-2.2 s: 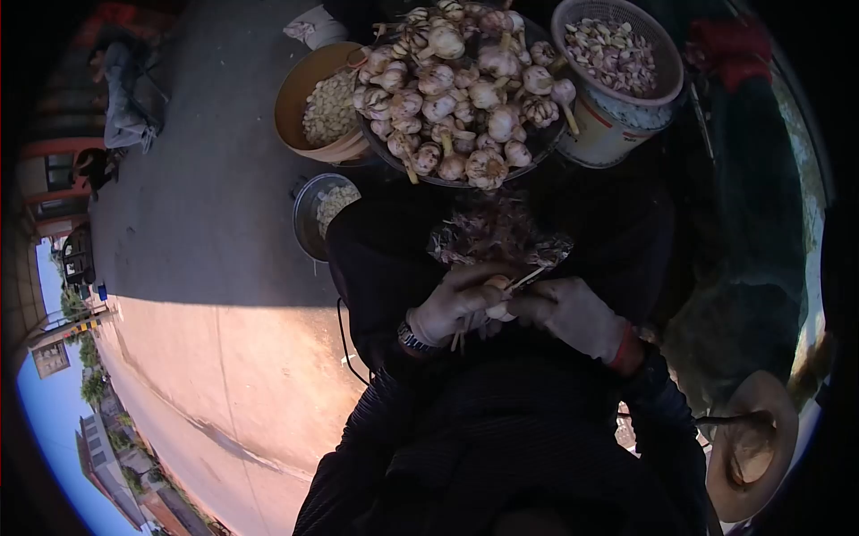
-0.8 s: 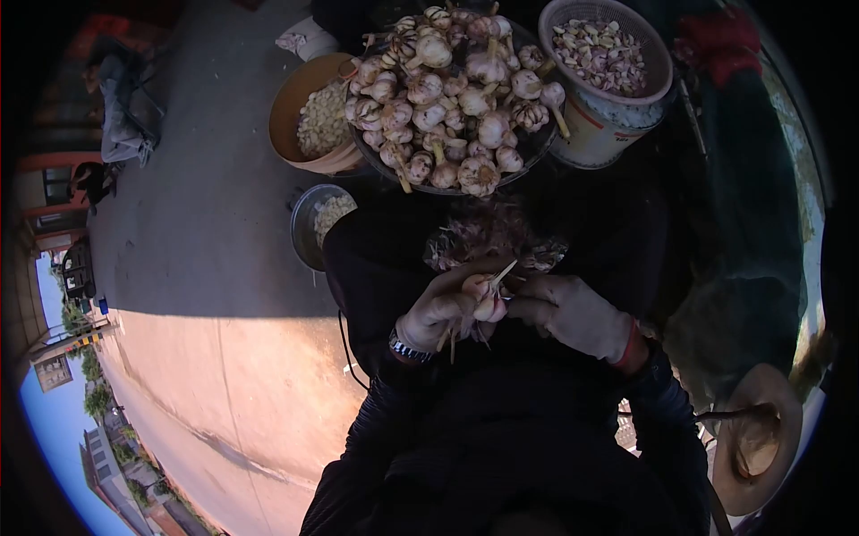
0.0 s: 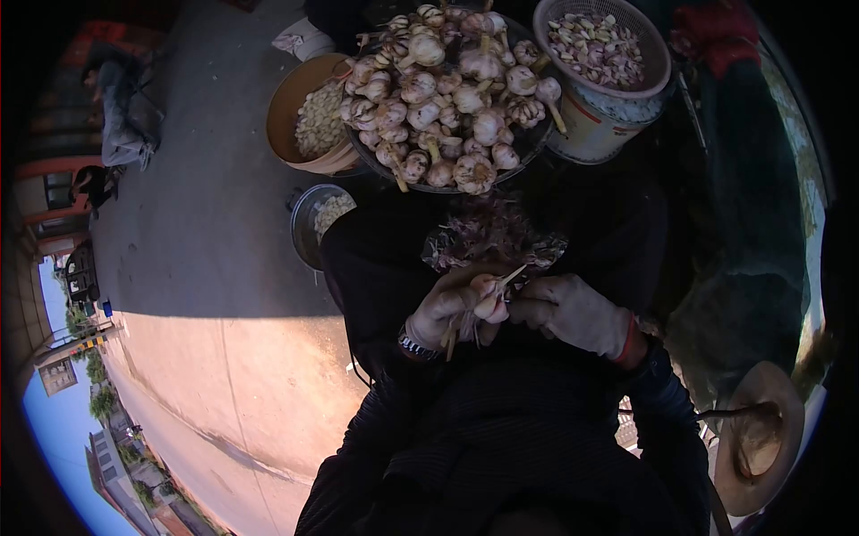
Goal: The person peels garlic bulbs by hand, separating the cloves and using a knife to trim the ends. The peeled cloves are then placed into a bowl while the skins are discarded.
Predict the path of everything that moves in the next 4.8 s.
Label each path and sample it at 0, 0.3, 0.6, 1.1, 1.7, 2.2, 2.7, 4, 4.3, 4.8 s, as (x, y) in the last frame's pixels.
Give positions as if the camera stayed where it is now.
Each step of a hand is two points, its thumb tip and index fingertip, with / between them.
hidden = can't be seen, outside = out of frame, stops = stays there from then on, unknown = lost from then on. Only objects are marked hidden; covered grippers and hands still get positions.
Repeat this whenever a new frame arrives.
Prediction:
garlic bulb with stem: (489, 297) (499, 304) (472, 312) (392, 282) (440, 267) (469, 274) (468, 275) (349, 173) (330, 174) (361, 179)
small knife: hidden hidden hidden hidden (532, 303) (510, 275) hidden (432, 181) (440, 171) (453, 157)
left hand: (483, 290)/(511, 271) (486, 278)/(500, 294) (458, 298)/(474, 305) (365, 277)/(399, 279) (407, 273)/(453, 245) (455, 273)/(487, 269) (446, 280)/(489, 268) (311, 198)/(353, 156) (298, 196)/(324, 160) (339, 199)/(360, 152)
right hand: (514, 313)/(517, 317) (508, 313)/(503, 313) (468, 314)/(485, 335) (452, 347)/(468, 338) (525, 325)/(516, 313) (511, 301)/(502, 297) (502, 297)/(502, 295) (438, 176)/(405, 174) (415, 168)/(405, 155) (446, 182)/(440, 166)

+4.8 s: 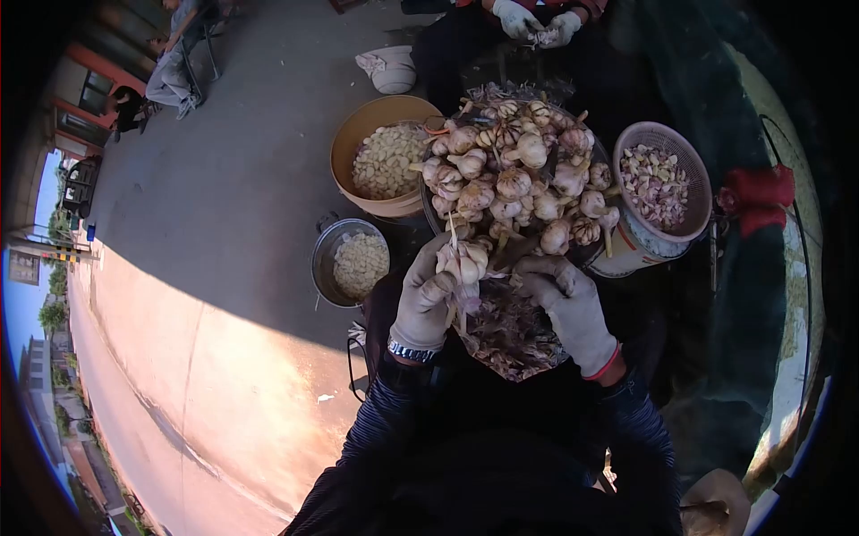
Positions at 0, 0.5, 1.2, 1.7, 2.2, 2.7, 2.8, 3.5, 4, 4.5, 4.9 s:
garlic bulb with stem: (463, 264) (527, 339) (531, 372) (534, 376) (516, 379) (517, 369) (518, 367) (526, 377) (520, 366) (525, 385) (527, 388)
left hand: (446, 279)/(462, 233) (532, 371)/(549, 302) (536, 401)/(555, 340) (538, 406)/(548, 348) (523, 405)/(536, 350) (522, 393)/(526, 342) (526, 390)/(531, 340) (535, 395)/(542, 349) (530, 387)/(524, 339) (528, 401)/(546, 350) (533, 405)/(552, 360)
right hand: (527, 288)/(524, 272) (555, 349)/(555, 329) (548, 374)/(542, 359) (558, 376)/(541, 362) (548, 378)/(530, 373) (542, 374)/(530, 365) (540, 377)/(532, 364) (536, 384)/(529, 370) (545, 388)/(533, 372) (538, 373)/(529, 364) (541, 378)/(531, 362)

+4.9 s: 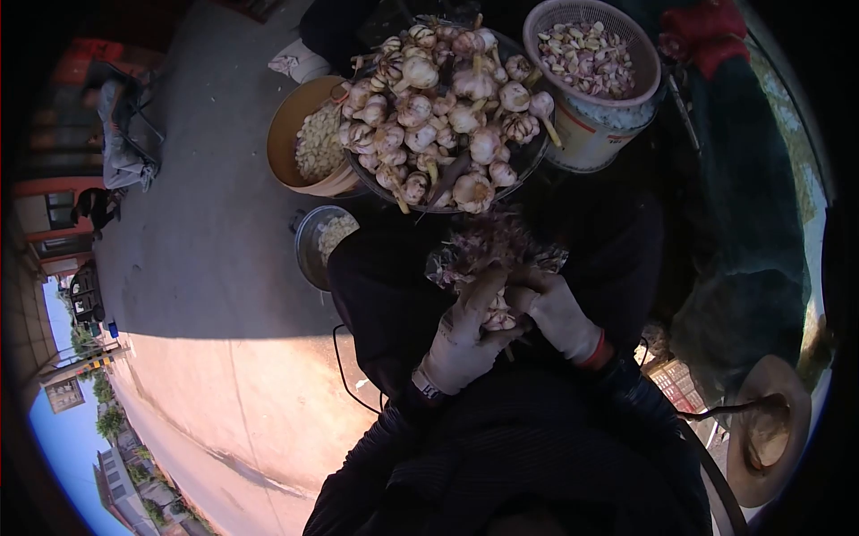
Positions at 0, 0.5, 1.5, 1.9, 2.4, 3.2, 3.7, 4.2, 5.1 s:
garlic bulb with stem: (497, 314) (490, 302) (453, 300) (442, 287) (420, 285) (486, 294) stops
handful of peeled garlic cloves: hidden (534, 309) (547, 265) (364, 184) hidden hidden hidden hidden hidden
left hand: (515, 330)/(507, 275) (496, 329)/(493, 271) (454, 302)/(459, 268) (439, 283)/(446, 268) (438, 302)/(426, 253) (507, 310)/(492, 269) (513, 310)/(502, 267) (510, 311)/(503, 264) (502, 316)/(491, 274)
right hand: (507, 298)/(495, 284) (533, 262)/(502, 285) (550, 235)/(533, 241) (364, 140)/(344, 155) (465, 235)/(464, 231) (500, 303)/(498, 292) (513, 284)/(501, 276) (519, 289)/(504, 275) (504, 278)/(499, 274)

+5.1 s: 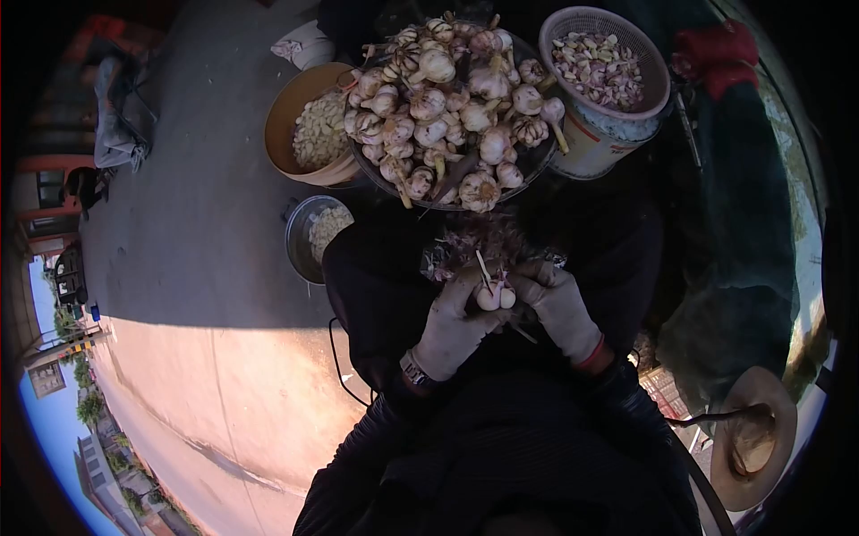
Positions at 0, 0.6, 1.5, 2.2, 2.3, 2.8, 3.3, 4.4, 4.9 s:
garlic bulb with stem: (494, 296) (489, 293) (496, 299) (479, 291) (470, 290) (437, 287) (442, 284) (493, 290) (501, 300)
left hand: (505, 317)/(496, 274) (504, 313)/(495, 274) (517, 311)/(513, 295) (481, 296)/(486, 283) (476, 292)/(482, 277) (440, 278)/(450, 269) (449, 274)/(456, 265) (507, 311)/(502, 277) (513, 321)/(511, 279)
right hand: (510, 279)/(504, 275) (506, 293)/(501, 284) (515, 282)/(508, 271) (505, 292)/(489, 275) (508, 283)/(491, 269) (524, 262)/(504, 266) (318, 117)/(318, 132) (507, 291)/(510, 273) (513, 296)/(510, 286)

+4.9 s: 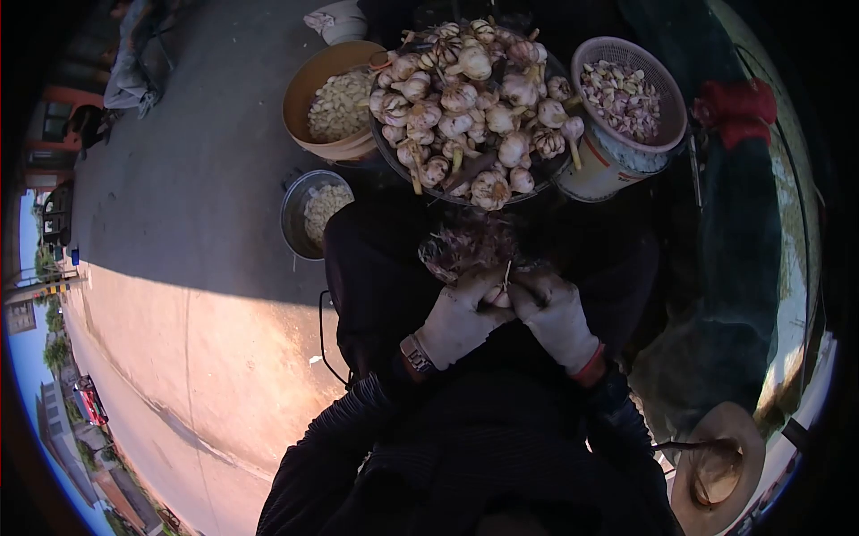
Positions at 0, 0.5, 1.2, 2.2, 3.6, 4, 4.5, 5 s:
left hand: (507, 319)/(512, 277) (510, 314)/(511, 274) (519, 323)/(527, 284) (504, 306)/(505, 273) (504, 310)/(512, 283) (508, 323)/(514, 296) (504, 317)/(504, 292) (498, 311)/(496, 286)
right hand: (511, 293)/(510, 283) (515, 288)/(513, 287) (530, 283)/(518, 290) (524, 282)/(514, 279) (514, 313)/(503, 298) (504, 315)/(504, 305) (507, 309)/(495, 289) (511, 296)/(501, 293)

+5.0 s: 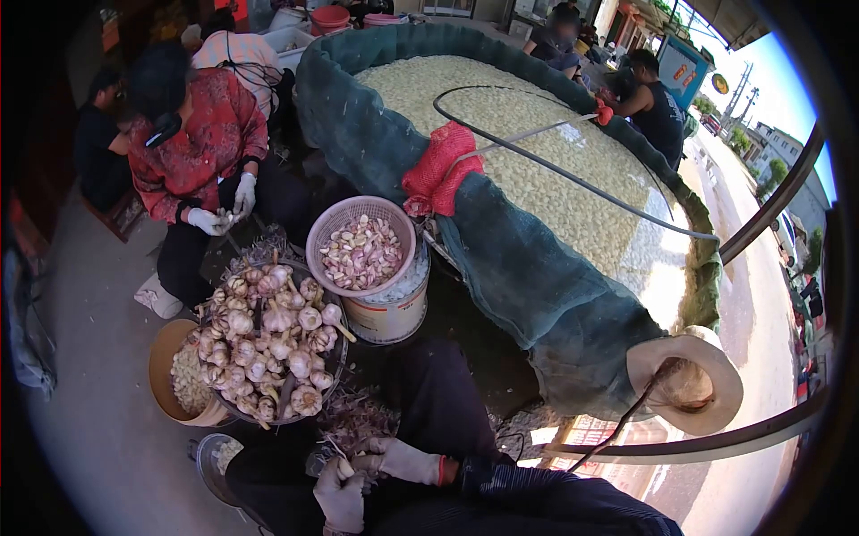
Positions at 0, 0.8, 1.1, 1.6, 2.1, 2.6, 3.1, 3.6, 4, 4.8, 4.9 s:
garlic bulb with stem: (344, 468) (332, 459) (338, 449) (347, 462) (348, 463) (352, 460) (349, 456) (348, 463) (344, 456) (348, 457) (354, 451)
left hand: (359, 474)/(344, 461) (341, 465)/(331, 451) (350, 462)/(340, 439) (362, 469)/(338, 448) (362, 475)/(343, 451) (362, 476)/(347, 444) (353, 467)/(339, 441) (354, 472)/(345, 449) (352, 470)/(341, 448) (354, 465)/(333, 439) (358, 465)/(338, 440)
right hand: (352, 462)/(351, 463) (380, 461)/(362, 443) (348, 451)/(346, 446) (344, 459)/(347, 455) (353, 457)/(350, 461) (354, 457)/(353, 453) (348, 464)/(355, 458) (353, 465)/(355, 462) (355, 458)/(351, 459) (345, 453)/(348, 454) (349, 450)/(357, 455)

